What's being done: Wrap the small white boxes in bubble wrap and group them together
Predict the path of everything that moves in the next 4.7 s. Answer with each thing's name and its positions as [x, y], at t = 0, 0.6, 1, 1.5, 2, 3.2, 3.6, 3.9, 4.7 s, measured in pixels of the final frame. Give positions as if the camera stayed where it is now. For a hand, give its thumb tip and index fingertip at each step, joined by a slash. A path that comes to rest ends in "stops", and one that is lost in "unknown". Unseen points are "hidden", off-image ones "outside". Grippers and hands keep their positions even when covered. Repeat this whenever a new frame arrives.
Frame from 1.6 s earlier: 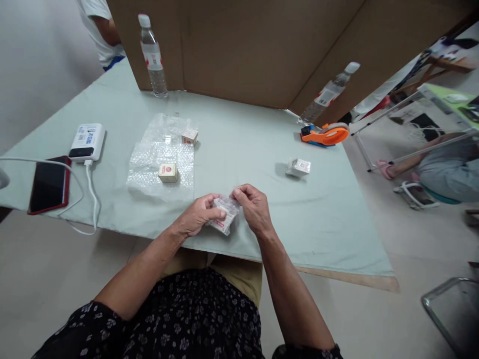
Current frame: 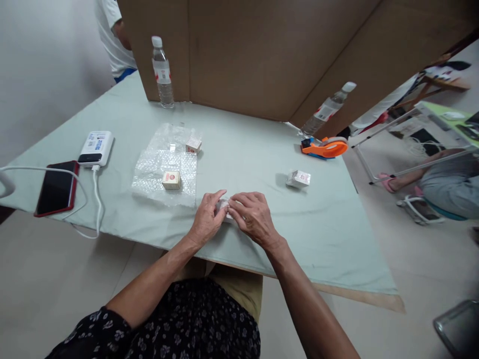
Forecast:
small white box in bubble wrap: [225, 209] [229, 212] [247, 209] [276, 180] [284, 177] stops
small white box with red logo: [171, 179] [171, 179] [171, 179] [171, 179] [171, 179] [177, 184] [220, 211] [246, 212] [235, 210]
clear bubble wrap sheet: [164, 182] [164, 182] [164, 182] [164, 182] [164, 182] [165, 186] [200, 204] [229, 222] [231, 215]
left hand: [225, 207]/[226, 191] [220, 220]/[228, 191] [239, 216]/[249, 201] [264, 189]/[271, 177] [274, 181]/[284, 165] [154, 209]/[163, 207] [195, 238]/[205, 237] [210, 235]/[216, 235] [217, 241]/[217, 245]
right hand: [230, 208]/[226, 205] [234, 219]/[230, 204] [252, 219]/[249, 203] [278, 222]/[285, 208] [275, 226]/[278, 215] [180, 191]/[179, 180] [223, 217]/[221, 204] [245, 220]/[246, 206] [237, 218]/[237, 205]

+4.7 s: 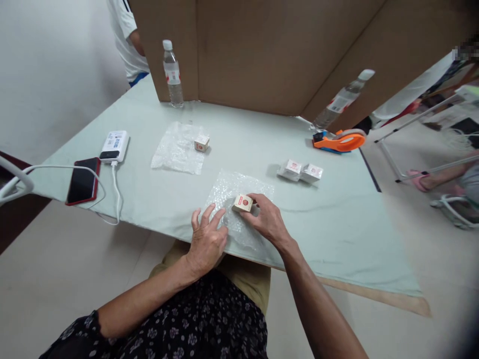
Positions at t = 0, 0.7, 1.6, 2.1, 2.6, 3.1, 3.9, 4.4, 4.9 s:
small white box with red logo: [242, 203] [242, 207] [245, 205] [241, 210] [236, 207] [235, 207] [233, 208] [242, 210] [240, 212]
clear bubble wrap sheet: [238, 207] [240, 202] [245, 197] [241, 200] [240, 198] [238, 197] [242, 196] [249, 196] [246, 200]
left hand: [225, 232]/[224, 236] [232, 219]/[232, 221] [244, 202]/[240, 205] [240, 204]/[238, 206] [225, 198]/[228, 193] [218, 201]/[210, 194] [227, 195]/[223, 195] [233, 207]/[240, 212] [232, 211]/[240, 209]
right hand: [244, 211]/[244, 199] [242, 213]/[241, 200] [253, 206]/[255, 209] [254, 206]/[256, 210] [239, 210]/[236, 205] [239, 211]/[237, 206] [236, 209]/[236, 208] [247, 219]/[240, 213] [250, 219]/[241, 215]

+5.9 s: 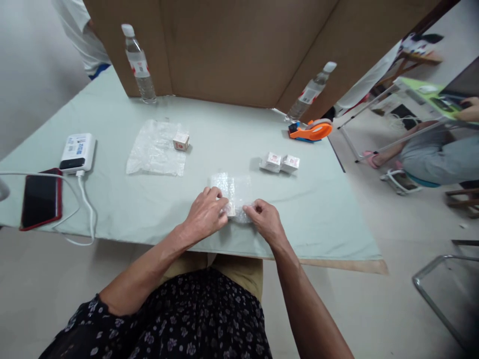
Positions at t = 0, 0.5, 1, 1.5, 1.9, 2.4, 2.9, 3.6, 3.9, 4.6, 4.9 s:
clear bubble wrap sheet: [231, 197] [229, 198] [224, 196] [223, 195] [225, 195] [228, 198] [228, 199] [229, 202] [230, 206] [228, 214] [225, 210]
left hand: [220, 211]/[224, 208] [221, 213]/[226, 209] [221, 213]/[226, 210] [225, 214]/[228, 199] [228, 208]/[227, 199] [230, 209]/[233, 193] [229, 209]/[233, 203] [229, 210]/[236, 204] [228, 210]/[232, 204] [222, 210]/[226, 203] [222, 219]/[225, 200]
right hand: [244, 205]/[252, 214] [237, 203]/[240, 209] [233, 201]/[231, 207] [233, 213]/[229, 214] [237, 212]/[229, 207] [239, 200]/[230, 195] [235, 187]/[236, 182] [227, 184]/[231, 187] [230, 189]/[232, 191] [231, 225]/[226, 204] [232, 217]/[225, 201]

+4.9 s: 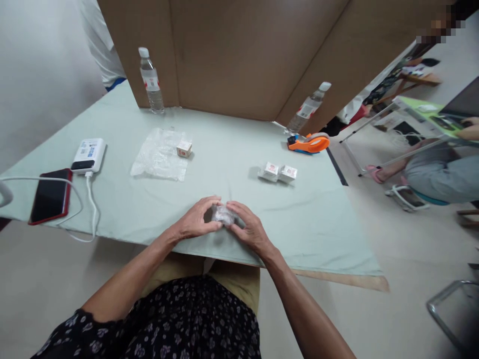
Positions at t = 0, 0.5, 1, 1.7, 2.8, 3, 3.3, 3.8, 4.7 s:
small white box with red logo: [223, 215] [221, 218] [220, 219] [218, 219] [214, 220] [214, 222] [214, 221] [214, 220] [220, 220]
clear bubble wrap sheet: [223, 214] [221, 216] [220, 217] [218, 217] [214, 219] [214, 221] [214, 220] [214, 219] [219, 219]
left hand: [219, 223]/[224, 205] [221, 219]/[221, 207] [222, 221]/[221, 201] [223, 220]/[223, 198] [217, 227]/[224, 215] [209, 233]/[221, 210] [214, 230]/[222, 212] [214, 230]/[223, 211] [217, 228]/[223, 209]
right hand: [229, 222]/[223, 206] [224, 218]/[220, 216] [230, 212]/[227, 211] [226, 214]/[230, 209] [222, 220]/[216, 221] [221, 220]/[217, 222] [220, 221]/[216, 220] [222, 221]/[216, 221] [231, 223]/[227, 216]

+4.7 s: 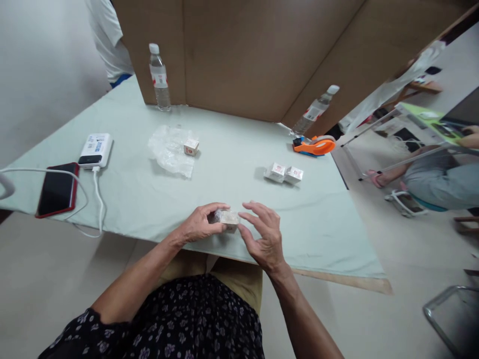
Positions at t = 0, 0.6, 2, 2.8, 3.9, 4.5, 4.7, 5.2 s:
small white box with red logo: [228, 219] [225, 223] [233, 207] [263, 169] [258, 166] stops
small white box with red logo: [192, 147] [192, 147] [192, 147] [192, 147] [193, 146] [207, 185] [203, 203] [199, 200]
clear bubble wrap sheet: [228, 218] [225, 222] [231, 205] [262, 169] [257, 166] stops
clear bubble wrap sheet: [171, 151] [171, 151] [171, 151] [171, 151] [172, 150] [195, 194] [195, 198] [194, 200]
left hand: [225, 226]/[230, 209] [225, 229]/[229, 214] [231, 202]/[225, 187] [261, 165]/[252, 154] [162, 172]/[171, 169] [197, 223]/[201, 225] [192, 230]/[196, 231] [186, 232]/[190, 234]
right hand: [241, 223]/[237, 215] [229, 229]/[228, 222] [246, 217]/[251, 201] [272, 223]/[270, 217] [192, 151]/[196, 141] [209, 192]/[211, 179] [204, 209]/[205, 196] [200, 207]/[199, 193]

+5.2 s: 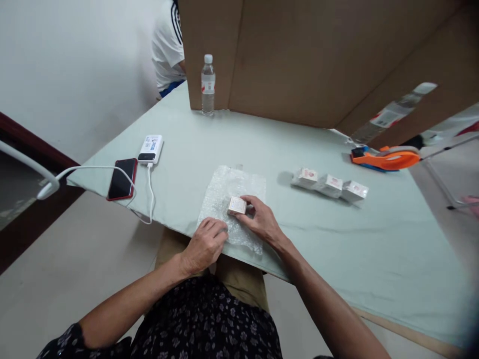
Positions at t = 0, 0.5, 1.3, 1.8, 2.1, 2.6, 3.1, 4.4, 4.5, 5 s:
small white box with red logo: [237, 207] [236, 207] [240, 205] [238, 209] [239, 216] [234, 215] [224, 215] [240, 217] [242, 220] [242, 221]
clear bubble wrap sheet: [234, 206] [234, 204] [237, 195] [237, 197] [239, 203] [238, 200] [236, 201] [249, 209] stops
left hand: [222, 238]/[226, 240] [228, 224]/[231, 226] [239, 197]/[234, 200] [234, 206]/[230, 207] [232, 211]/[229, 213] [234, 209]/[231, 211] [213, 209]/[203, 200] [234, 220]/[241, 216] [236, 223]/[241, 218] [238, 225]/[243, 221]
right hand: [237, 214]/[237, 200] [239, 215]/[237, 198] [249, 206]/[250, 210] [246, 209]/[247, 211] [249, 213]/[250, 221] [240, 228]/[232, 222] [231, 222]/[229, 214] [268, 235]/[278, 224] [261, 230]/[272, 220] [258, 221]/[269, 206]

